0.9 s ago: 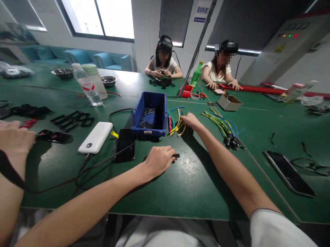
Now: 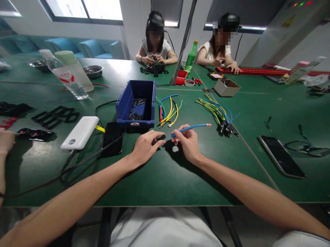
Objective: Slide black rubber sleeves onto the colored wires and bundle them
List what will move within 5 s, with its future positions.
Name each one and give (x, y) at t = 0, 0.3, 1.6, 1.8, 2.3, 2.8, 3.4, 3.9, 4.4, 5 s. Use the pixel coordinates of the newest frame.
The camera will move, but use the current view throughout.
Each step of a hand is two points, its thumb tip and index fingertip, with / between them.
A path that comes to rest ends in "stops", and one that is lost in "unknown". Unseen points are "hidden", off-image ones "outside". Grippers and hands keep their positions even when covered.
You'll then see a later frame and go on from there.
short blue wire: (191, 128) (192, 135) (188, 133) (187, 133) (186, 133) (185, 134) (184, 134) (182, 133) (182, 132) (179, 133)
right hand: (176, 131)/(180, 131) (174, 133)/(179, 134) (173, 133)/(177, 135) (173, 133)/(177, 135) (173, 133)/(176, 134) (172, 135)/(175, 135) (171, 137)/(176, 133) (173, 134)/(179, 133) stops

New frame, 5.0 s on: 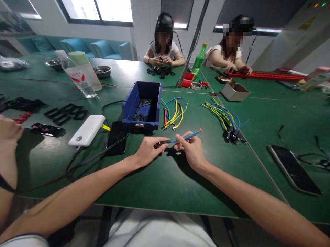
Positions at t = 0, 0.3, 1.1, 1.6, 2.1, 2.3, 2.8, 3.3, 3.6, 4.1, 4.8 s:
short blue wire: (183, 138) (183, 139) (184, 138) (187, 136) (184, 129) (189, 126) (209, 131) (206, 130) (231, 118) (237, 113) hidden
black rubber sleeve: (165, 142) (166, 142) (167, 142) (169, 139) (174, 141) (180, 138) (201, 147) (201, 145) (223, 130) (240, 128) hidden
left hand: (168, 146)/(171, 141) (169, 147)/(171, 142) (169, 146)/(171, 141) (165, 141)/(167, 141) (171, 147)/(171, 149) (154, 116)/(153, 117) (148, 117)/(147, 114) (148, 114)/(150, 113) (150, 111)/(150, 109) stops
right hand: (177, 136)/(181, 140) (176, 137)/(181, 139) (180, 136)/(183, 138) (180, 135)/(184, 136) (178, 136)/(182, 128) (183, 135)/(186, 126) (204, 139)/(206, 131) (202, 135)/(204, 129) (224, 125)/(227, 119) (238, 122)/(238, 118) (227, 118)/(231, 118)

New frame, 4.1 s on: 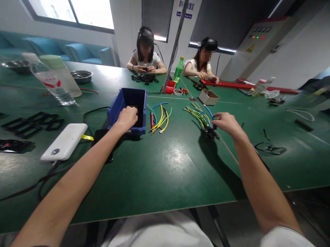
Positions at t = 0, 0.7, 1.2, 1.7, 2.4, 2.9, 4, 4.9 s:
yellow-green wire with ring terminal: (168, 118) (168, 118) (167, 118) (175, 125) (179, 132) stops
black rubber sleeve: hidden hidden hidden hidden (143, 135) (150, 145) (150, 146) (152, 149)
left hand: (136, 116)/(136, 114) (136, 117)/(137, 115) (137, 115)/(137, 113) (137, 114)/(136, 112) (147, 137)/(148, 132) (152, 147)/(154, 143) (153, 149)/(155, 146) (154, 151)/(157, 148)
right hand: (212, 122)/(212, 119) (204, 120)/(207, 119) (163, 122)/(169, 128) (170, 125)/(172, 128) (173, 133)/(176, 135) (173, 136)/(176, 137) (171, 137)/(175, 137) (168, 143)/(172, 142)

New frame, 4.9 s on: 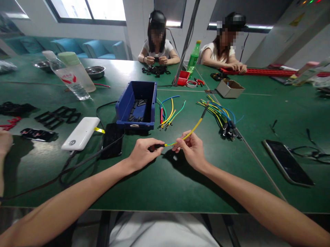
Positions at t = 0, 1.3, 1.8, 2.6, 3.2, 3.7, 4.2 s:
yellow-green wire with ring terminal: (193, 130) (191, 129) (190, 129) (190, 128) (193, 127) (194, 123) (201, 119)
black rubber sleeve: (159, 145) (165, 143) (165, 143) (165, 144) (167, 144) (177, 142) (184, 138)
left hand: (162, 149)/(165, 145) (162, 146)/(167, 141) (161, 146)/(167, 142) (161, 147)/(167, 143) (164, 149)/(168, 144) (144, 117)/(146, 115) (144, 114)/(147, 114)
right hand: (177, 140)/(181, 139) (177, 136)/(182, 136) (177, 136)/(182, 136) (177, 136)/(181, 136) (171, 142)/(177, 132) (178, 139)/(182, 122) (185, 134)/(192, 115)

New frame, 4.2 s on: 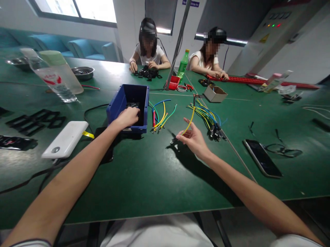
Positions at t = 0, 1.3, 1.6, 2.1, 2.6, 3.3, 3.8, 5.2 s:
yellow-green wire with ring terminal: (190, 122) (206, 113) hidden hidden hidden hidden hidden hidden
long yellow-green wire: (168, 117) (168, 117) (168, 117) (167, 117) (169, 120) (189, 129) (188, 137) (189, 138)
black rubber sleeve: (175, 140) (215, 126) hidden hidden hidden hidden hidden hidden
black rubber sleeve: hidden hidden hidden hidden hidden (132, 112) (147, 146) (153, 151)
left hand: (136, 117)/(139, 117) (136, 120)/(140, 118) (136, 120)/(139, 118) (136, 120)/(139, 118) (137, 119)/(139, 117) (136, 115)/(135, 113) (151, 148)/(153, 145) (158, 156)/(157, 151)
right hand: (176, 137)/(183, 119) (210, 115)/(214, 116) (172, 117)/(177, 124) (161, 123)/(166, 123) (166, 119)/(169, 121) (174, 137)/(176, 136) (172, 141)/(178, 141) (169, 141)/(176, 140)

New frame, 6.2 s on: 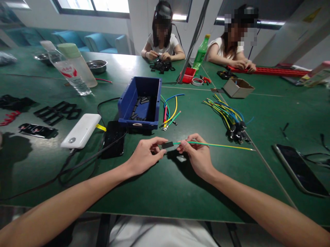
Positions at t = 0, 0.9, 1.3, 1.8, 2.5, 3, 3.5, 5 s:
long yellow-green wire: (207, 144) (208, 143) (206, 141) (205, 129) (211, 117) (231, 109) (255, 96) hidden
black rubber sleeve: (167, 145) (169, 144) (169, 144) (173, 148) (193, 145) (221, 138) (242, 130) hidden
left hand: (166, 152)/(169, 143) (167, 151)/(169, 145) (167, 150)/(170, 145) (174, 154)/(175, 147) (148, 113)/(146, 109) (147, 115)/(149, 114) (149, 115)/(150, 114) (149, 112)/(151, 108)
right hand: (182, 142)/(187, 143) (182, 141)/(188, 142) (183, 140)/(188, 140) (178, 142)/(183, 131) (193, 141)/(195, 120) (219, 131)/(216, 117) (241, 122)/(240, 110) unknown

